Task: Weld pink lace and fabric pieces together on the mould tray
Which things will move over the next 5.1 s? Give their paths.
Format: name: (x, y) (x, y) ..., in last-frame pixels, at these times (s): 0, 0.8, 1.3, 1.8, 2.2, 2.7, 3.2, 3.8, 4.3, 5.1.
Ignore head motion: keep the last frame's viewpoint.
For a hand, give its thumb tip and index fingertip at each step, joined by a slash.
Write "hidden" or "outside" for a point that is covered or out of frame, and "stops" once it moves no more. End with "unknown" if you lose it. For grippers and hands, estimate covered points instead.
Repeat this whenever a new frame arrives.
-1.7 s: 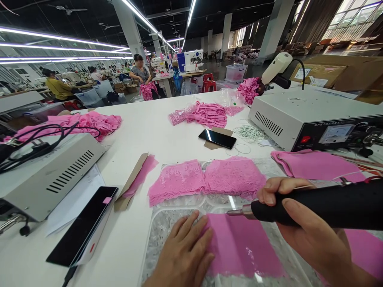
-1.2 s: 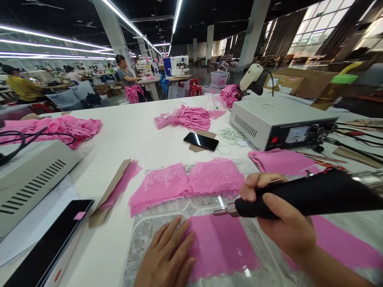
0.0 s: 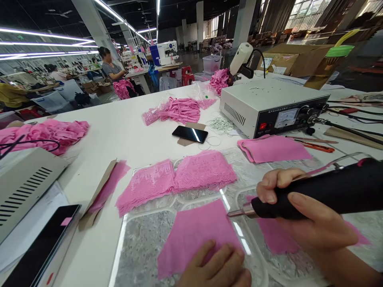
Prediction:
black handheld ultrasonic welder: (317, 195) (332, 209) (361, 185) (355, 181) (360, 181) (365, 184) (376, 191) outside outside outside
left hand: (240, 278)/(244, 271) (240, 276)/(246, 271) (279, 270)/(275, 261) unknown
right hand: (288, 191)/(285, 188) (303, 207)/(297, 206) (335, 177)/(335, 173) (322, 175)/(320, 172) (328, 174)/(326, 172) (332, 181)/(329, 179) (354, 189)/(342, 191) outside (362, 173)/(361, 171) outside

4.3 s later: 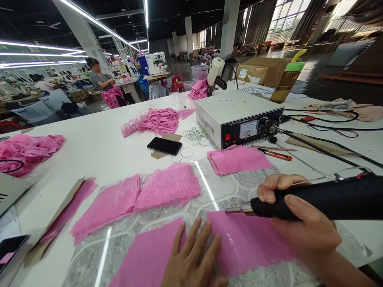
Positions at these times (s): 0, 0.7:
black handheld ultrasonic welder: (314, 201) (345, 198)
right hand: (284, 194)/(283, 192) (319, 191)/(318, 187)

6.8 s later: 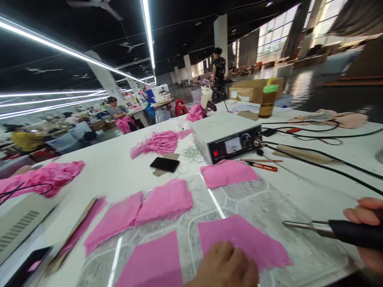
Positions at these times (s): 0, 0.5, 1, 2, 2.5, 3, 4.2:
pink layered lace and fabric panel: (153, 261) (153, 261) (153, 261) (153, 261) (156, 282) (144, 268) hidden
pink layered lace and fabric panel: (242, 238) (236, 236) (163, 264) (153, 279) (155, 277) (143, 265) hidden
left hand: (253, 264)/(244, 274) (262, 241)/(259, 241) (135, 259)/(133, 264) outside outside outside (151, 215)/(152, 207)

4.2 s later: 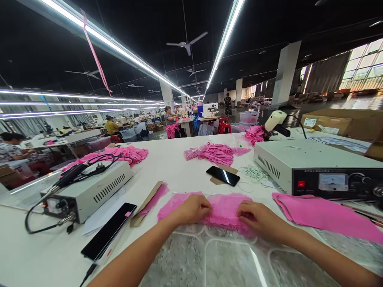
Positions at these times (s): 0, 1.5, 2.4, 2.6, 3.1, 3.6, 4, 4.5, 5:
pink lace piece: (224, 211) (223, 285) stops
pink lace piece: hidden hidden hidden hidden hidden hidden hidden (227, 213) (230, 202)
left hand: (216, 214)/(214, 207) (217, 224)/(215, 221) (217, 225)/(217, 218) (217, 227)/(214, 221) (214, 227)/(213, 224) (212, 224)/(211, 225) (212, 223)/(210, 226) (218, 205)/(219, 207) (224, 216)/(219, 209)
right hand: (243, 217)/(243, 223) (231, 220)/(231, 225) (231, 217)/(233, 228) (231, 217)/(234, 228) (231, 217)/(234, 228) (230, 217)/(233, 226) (231, 217)/(233, 228) (216, 208)/(217, 204) (228, 190)/(227, 187)

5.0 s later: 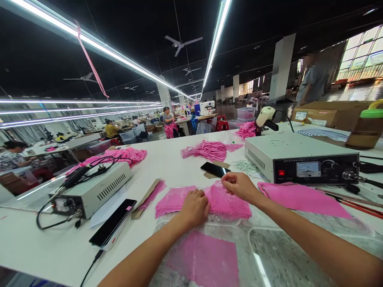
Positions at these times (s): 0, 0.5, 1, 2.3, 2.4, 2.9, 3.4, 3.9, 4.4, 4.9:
pink lace piece: (220, 194) (244, 185) (296, 264) outside stops
plain pink fabric piece: hidden hidden hidden (293, 193) (291, 193) (298, 193) (300, 253) (303, 262) (303, 262) (317, 262)
plain pink fabric piece: hidden hidden hidden (292, 192) (290, 192) (297, 192) (299, 251) (303, 259) (303, 259) (317, 259)
left hand: (213, 206)/(210, 200) (239, 196)/(233, 193) (264, 277)/(271, 282) unknown
right hand: (217, 183)/(217, 180) (255, 174)/(255, 177) (372, 286)/outside (284, 199)/(284, 194) (283, 198)/(284, 193) (301, 204)/(298, 206) (338, 275)/(323, 280) (378, 282)/(362, 278) (366, 276)/outside (361, 259)/outside

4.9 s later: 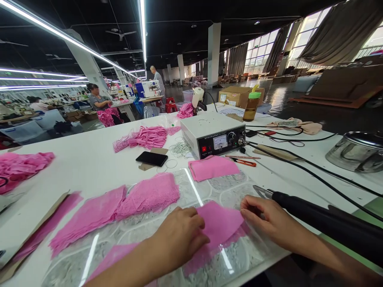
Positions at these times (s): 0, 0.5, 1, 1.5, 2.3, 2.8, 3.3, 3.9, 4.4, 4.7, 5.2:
plain pink fabric piece: (218, 225) (193, 223) (192, 221) (190, 222) (188, 223) (201, 244) stops
plain pink fabric piece: (218, 222) (195, 221) (193, 219) (191, 220) (189, 220) (208, 228) (147, 262) (141, 267) (135, 286) (139, 280) (130, 285)
left hand: (205, 240)/(202, 240) (230, 223)/(227, 235) (229, 228)/(235, 236) (231, 229)/(240, 239) (228, 226)/(225, 239) (166, 225)/(170, 234) (99, 279)/outside (87, 282)/outside outside outside outside
right hand: (240, 209)/(249, 219) (232, 210)/(238, 221) (229, 220)/(237, 228) (232, 218)/(241, 230) (232, 222)/(240, 229) unknown

